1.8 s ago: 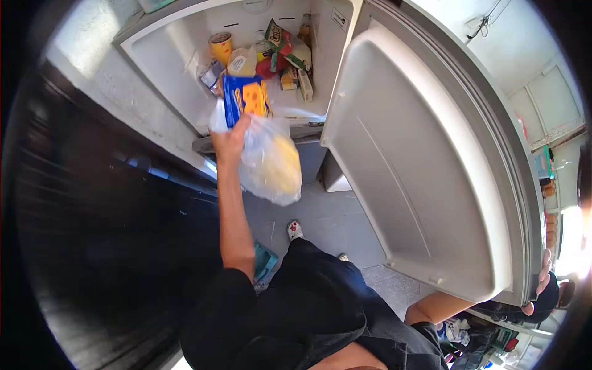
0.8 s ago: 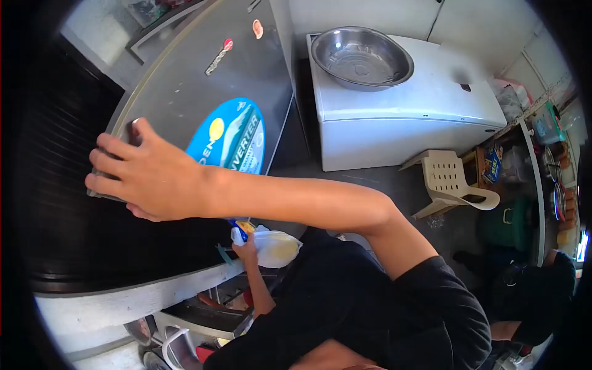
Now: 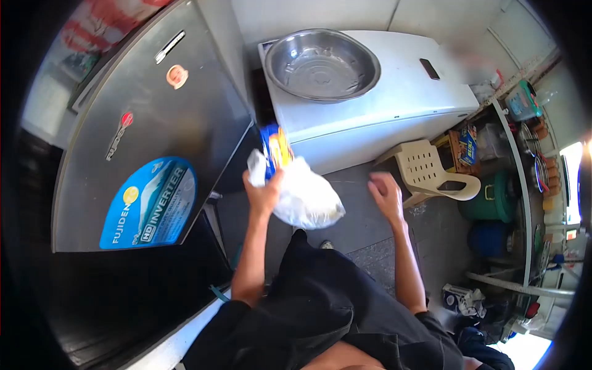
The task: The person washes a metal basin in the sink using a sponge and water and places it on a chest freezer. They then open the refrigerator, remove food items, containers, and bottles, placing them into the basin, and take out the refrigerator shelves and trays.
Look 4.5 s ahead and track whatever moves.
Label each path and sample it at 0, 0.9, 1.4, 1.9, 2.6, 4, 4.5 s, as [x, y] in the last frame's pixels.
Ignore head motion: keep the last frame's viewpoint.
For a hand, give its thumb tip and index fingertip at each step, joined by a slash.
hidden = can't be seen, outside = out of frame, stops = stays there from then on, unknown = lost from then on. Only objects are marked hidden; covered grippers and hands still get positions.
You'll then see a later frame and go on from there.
grey freezer door: [148, 143] [148, 143] [148, 143] [153, 106] [195, 252] [379, 116] [378, 119]
white plastic bag of yellow food with blue packet: [298, 188] [321, 63] [335, 67] [335, 67] [335, 67] hidden hidden
green snack pouch: hidden hidden hidden hidden hidden [207, 58] [181, 94]
left hand: [282, 166]/[270, 159] [318, 34]/[315, 29] [280, 30]/[270, 17] [84, 83]/[79, 94] [163, 298]/[130, 232] [196, 60]/[196, 54] [156, 74]/[163, 70]
right hand: [371, 185]/[374, 177] [347, 275]/[346, 273] [354, 267]/[353, 265] [371, 244]/[370, 245] [328, 350]/[324, 337] [505, 220]/[539, 223] [528, 223]/[554, 234]

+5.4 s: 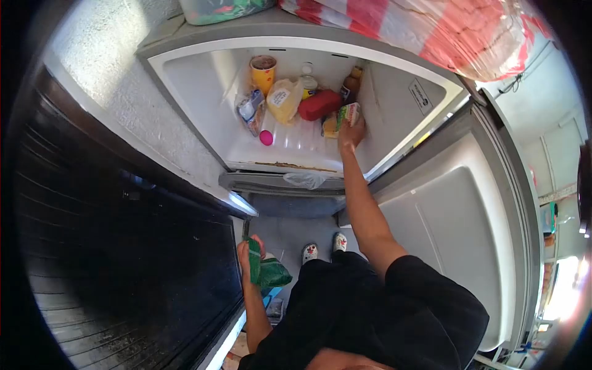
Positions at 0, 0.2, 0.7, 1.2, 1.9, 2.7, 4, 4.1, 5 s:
green snack pouch: [266, 270] [266, 270] [283, 259] [292, 239] [303, 237] [272, 272] [272, 277] [272, 282] [274, 288]
Buttercup butter boxes: [344, 117] [337, 117] [334, 120] [316, 175] [281, 188] [256, 235] [257, 241] [256, 244] [260, 250]
clear bottle with pink cap: [289, 140] [289, 140] [289, 140] [289, 140] [289, 140] [288, 139] [278, 123] [280, 122] [292, 129]
clear bags with blue cheese packet: [268, 105] [268, 105] [268, 105] [268, 105] [268, 105] [268, 105] [260, 117] [260, 116] [274, 128]
left hand: [246, 239]/[259, 249] [244, 241]/[258, 250] [265, 229]/[277, 240] [296, 193]/[294, 186] [296, 204]/[292, 196] [262, 247]/[256, 228] [263, 252]/[261, 241] [263, 255]/[260, 244] unknown
right hand: [344, 117]/[356, 114] [338, 115]/[351, 119] [323, 129]/[345, 115] [312, 184]/[311, 155] [286, 178]/[288, 163] [256, 144]/[269, 123] [261, 108]/[251, 95] [265, 104]/[260, 92] [274, 115]/[270, 104]

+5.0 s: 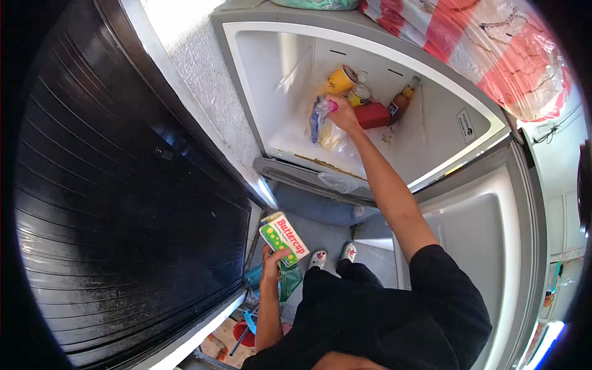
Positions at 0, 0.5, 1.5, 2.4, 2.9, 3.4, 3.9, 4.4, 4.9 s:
green snack pouch: [289, 279] [288, 282] [347, 322] [440, 350] [460, 312] [487, 260] [455, 184] [425, 185] [442, 188]
Buttercup butter boxes: [284, 239] [285, 243] [375, 296] [474, 345] [486, 288] [500, 233] [462, 158] [434, 162] [430, 164]
clear bottle with pink cap: [339, 129] [335, 143] [377, 287] [468, 315] [514, 239] [479, 185] [484, 183] [473, 192] [484, 201]
clear bags with blue cheese packet: [323, 125] [316, 140] [361, 259] [468, 299] [505, 234] [465, 166] stops
right hand: [325, 112]/[324, 101] [327, 121]/[324, 114] [371, 278]/[370, 276] [463, 315]/[467, 313] [517, 228]/[521, 223] [477, 171]/[479, 163] [483, 178]/[487, 167] [464, 203]/[463, 196] [490, 179]/[478, 188]

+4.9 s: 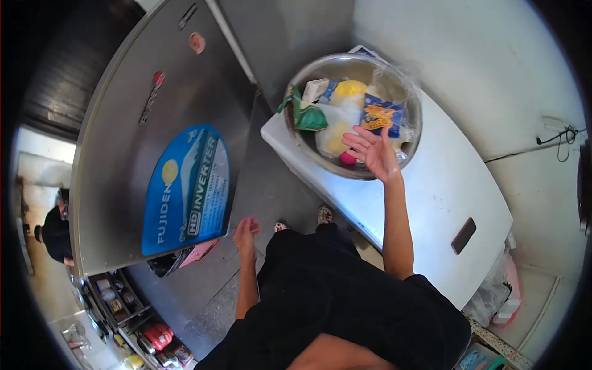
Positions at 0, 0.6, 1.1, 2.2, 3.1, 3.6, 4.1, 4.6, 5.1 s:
grey freezer door: [162, 139] [190, 125] [190, 153] [181, 79] stops
tall yellow cup: [253, 7] [253, 7] [253, 7] [253, 7] [253, 7] [255, 12] [249, 16] [244, 20] [222, 16]
yellow tin can: [257, 13] [257, 13] [257, 13] [257, 13] [257, 13] [257, 13] [257, 13] [255, 19] [235, 7]
red lidded container: [253, 26] [253, 26] [253, 26] [253, 26] [249, 41] [254, 44] stops
left hand: [251, 219]/[253, 216] [164, 209]/[171, 202] [199, 240]/[203, 224] [230, 37]/[233, 30] [233, 45]/[244, 31] [258, 15]/[255, 3] [252, 17]/[258, 12] [246, 20]/[254, 12] [221, 25]/[228, 12]
right hand: [384, 126]/[354, 129] [223, 202]/[223, 208] [147, 263]/[150, 319] [227, 223]/[228, 222] [277, 15]/[285, 12] [290, 21]/[295, 21] [295, 20]/[294, 22] [277, 27]/[287, 24] [257, 15]/[267, 12]

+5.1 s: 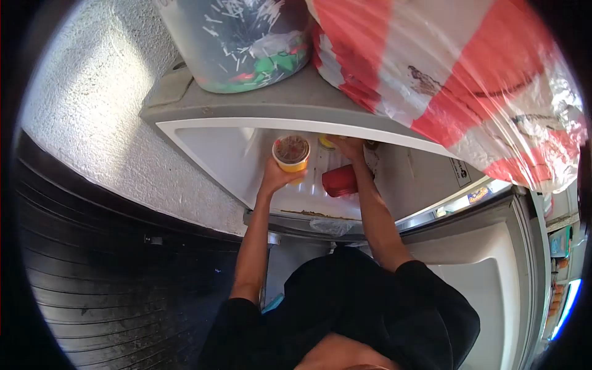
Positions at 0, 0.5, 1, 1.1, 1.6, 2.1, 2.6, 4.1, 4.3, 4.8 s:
tall yellow cup: [291, 157] [302, 233] [359, 322] [377, 342] outside [474, 347] [493, 304] [450, 155] stops
yellow tin can: [328, 141] [362, 229] [388, 322] [395, 333] [432, 367] [486, 337] [509, 282] [480, 217] stops
left hand: [307, 175]/[295, 147] [313, 260]/[311, 226] [350, 338]/[372, 315] [366, 354]/[391, 335] outside [468, 360]/[476, 347] [496, 314]/[497, 302] [457, 157]/[446, 143] stops
right hand: [327, 138]/[334, 129] [358, 235]/[381, 212] [379, 331]/[391, 313] [384, 344]/[398, 324] outside/[432, 364] [477, 338]/[486, 330] [501, 283]/[507, 270] [481, 226]/[480, 211] stops

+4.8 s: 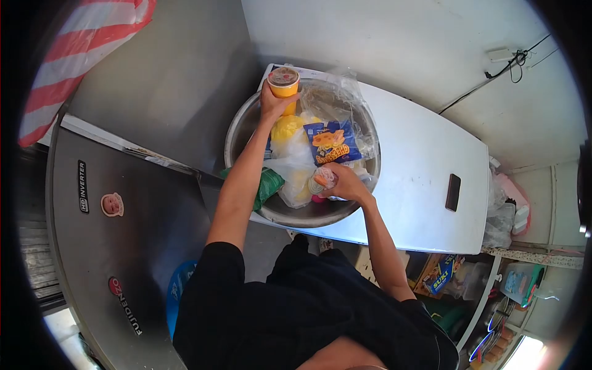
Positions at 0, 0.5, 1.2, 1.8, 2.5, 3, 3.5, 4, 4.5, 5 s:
grey freezer door: [125, 264] [125, 264] [125, 264] [125, 264] [144, 284] [207, 279] [179, 279] [169, 283] [192, 297] [175, 309]
tall yellow cup: [284, 88] [281, 92] [276, 94] [278, 98] [278, 98] [278, 98] [278, 98] [278, 98] [278, 98] hidden
yellow tin can: [322, 181] [324, 180] [327, 179] [332, 188] [332, 188] [332, 188] [320, 207] [308, 242] [308, 242] hidden
left hand: [299, 94]/[278, 76] [296, 99]/[273, 84] [294, 101]/[263, 88] [252, 164]/[235, 157] [215, 348]/[212, 336] [244, 345]/[241, 338] [230, 346]/[214, 337] [215, 338]/[203, 328] [207, 341]/[197, 330] [195, 352]/[193, 341]
right hand: [322, 195]/[324, 172] [322, 193]/[324, 171] [324, 189]/[328, 168] [325, 178]/[322, 164] [303, 260]/[300, 263] outside [302, 196]/[315, 190] [296, 191]/[306, 185] [282, 226]/[284, 216] [248, 307]/[248, 305]

